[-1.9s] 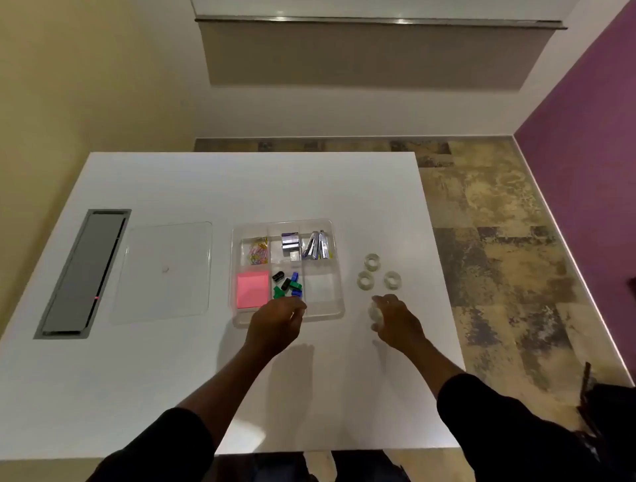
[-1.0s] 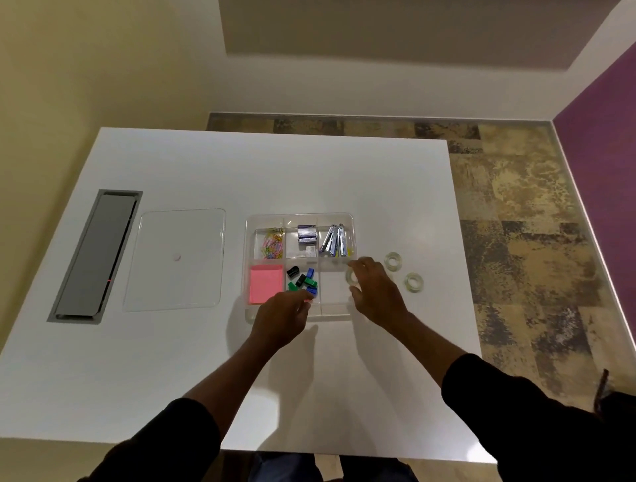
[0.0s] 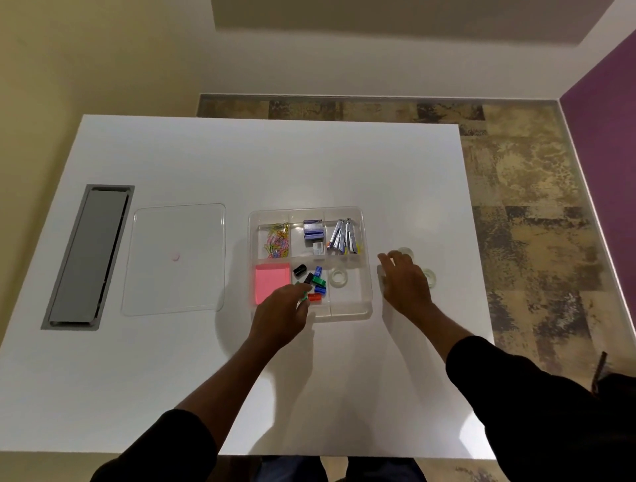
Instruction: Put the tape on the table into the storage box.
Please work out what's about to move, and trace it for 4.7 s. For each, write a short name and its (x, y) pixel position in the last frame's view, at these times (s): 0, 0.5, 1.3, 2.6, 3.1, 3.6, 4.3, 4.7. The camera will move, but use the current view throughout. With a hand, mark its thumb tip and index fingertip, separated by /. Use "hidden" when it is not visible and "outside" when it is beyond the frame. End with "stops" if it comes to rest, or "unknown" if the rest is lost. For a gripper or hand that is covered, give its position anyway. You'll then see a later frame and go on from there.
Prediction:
clear tape roll: (387, 275) (377, 271) hidden (353, 273) stops
clear tape roll: (428, 278) (428, 278) (428, 278) (354, 282) (349, 281) (352, 283) (352, 283) hidden
clear tape roll: (405, 254) (405, 254) (405, 254) (405, 254) (405, 254) (395, 262) (374, 276) (350, 288)
left hand: (308, 300)/(309, 283) (312, 301)/(312, 284) (311, 304)/(313, 298) (314, 303)/(316, 295) (311, 303)/(312, 296) (305, 305)/(306, 298) (306, 306)/(308, 298) (310, 307)/(311, 301)
right hand: (393, 282)/(388, 269) (383, 286)/(377, 265) (363, 288)/(351, 273) (362, 278)/(356, 258) (359, 286)/(351, 268) (399, 284)/(399, 250) (366, 285)/(377, 267) (339, 294)/(357, 277)

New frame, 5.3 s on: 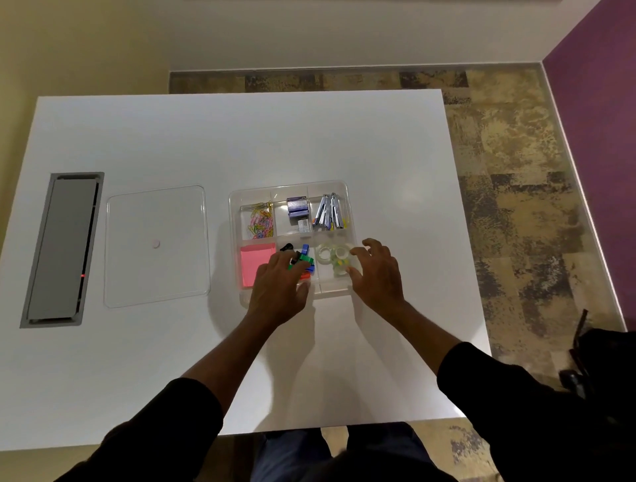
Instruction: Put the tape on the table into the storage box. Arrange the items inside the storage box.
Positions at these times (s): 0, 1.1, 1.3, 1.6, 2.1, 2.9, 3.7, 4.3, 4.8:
clear tape roll: (340, 266) (340, 266) (340, 266) (340, 266) (340, 266) (340, 266) (326, 268) stops
left hand: (308, 285)/(306, 265) (323, 297)/(321, 234) (319, 299)/(320, 238) (318, 297)/(321, 240) (318, 296)/(320, 246) (325, 298)/(324, 259) (327, 301)/(320, 271) (306, 293)/(303, 274) (316, 296)/(311, 269)
right hand: (350, 271)/(356, 256) (337, 283)/(352, 266) (334, 281)/(351, 261) (327, 279)/(339, 258) (325, 277)/(337, 264) (349, 263)/(353, 242) (341, 261)/(347, 242) (342, 272)/(328, 253) (349, 264)/(337, 248)

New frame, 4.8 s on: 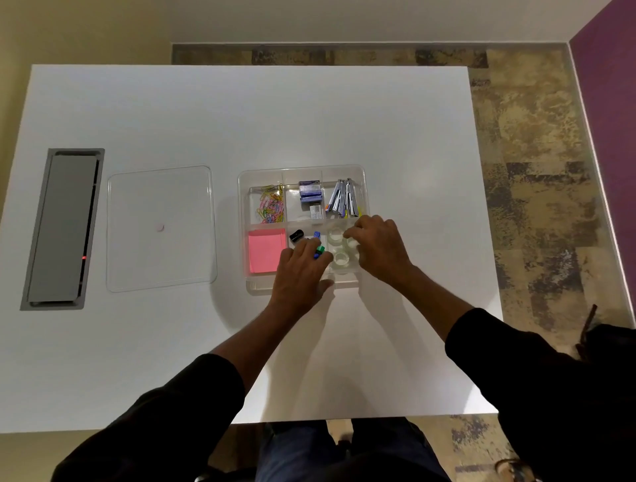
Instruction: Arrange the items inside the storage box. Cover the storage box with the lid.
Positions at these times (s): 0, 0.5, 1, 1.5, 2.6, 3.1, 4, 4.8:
clear tape roll: hidden (352, 242) (352, 244) (340, 233) stops
clear plastic lid: (160, 229) (160, 229) (160, 229) (160, 229) (160, 229) (160, 229) (152, 230) (148, 237)
left hand: (328, 287)/(323, 259) (326, 289)/(337, 258) (323, 284)/(334, 258) (323, 285)/(333, 257) (322, 286)/(333, 256) (319, 283)/(325, 242) (127, 291)/(107, 287) (79, 250)/(90, 256)
right hand: (364, 254)/(352, 237) (362, 259)/(362, 236) (357, 253)/(363, 236) (337, 241)/(352, 228) (346, 245)/(349, 245) (371, 245)/(362, 239) (204, 292)/(198, 277) (188, 283)/(179, 257)

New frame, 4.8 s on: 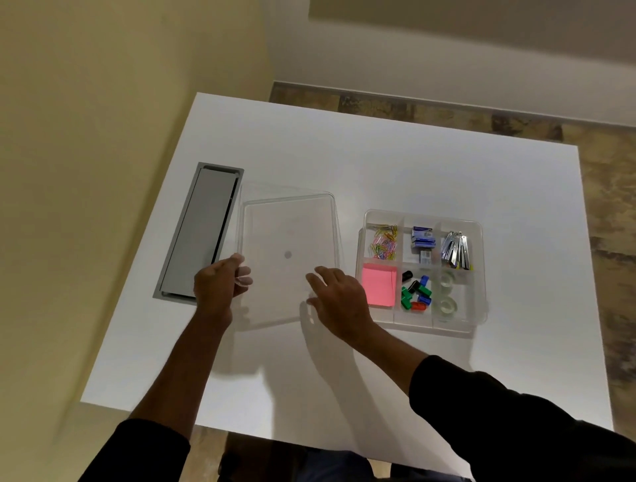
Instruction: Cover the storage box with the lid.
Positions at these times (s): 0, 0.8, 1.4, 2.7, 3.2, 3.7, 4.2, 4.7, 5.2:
clear plastic lid: (288, 255) (368, 191) (426, 248) (431, 263) stops
left hand: (241, 258)/(244, 263) (326, 228)/(321, 227) (364, 267)/(365, 266) (409, 306)/(373, 262) (415, 314)/(379, 270) (405, 273)/(383, 216) (398, 272)/(385, 213) (376, 286)/(367, 228) (390, 290)/(367, 245)
right hand: (316, 304)/(314, 279) (455, 214)/(459, 195) (486, 273)/(494, 258) (445, 303)/(484, 266) (437, 309)/(472, 276) (449, 288)/(476, 224) (447, 286)/(465, 222) (460, 302)/(483, 238) (453, 308)/(480, 253)

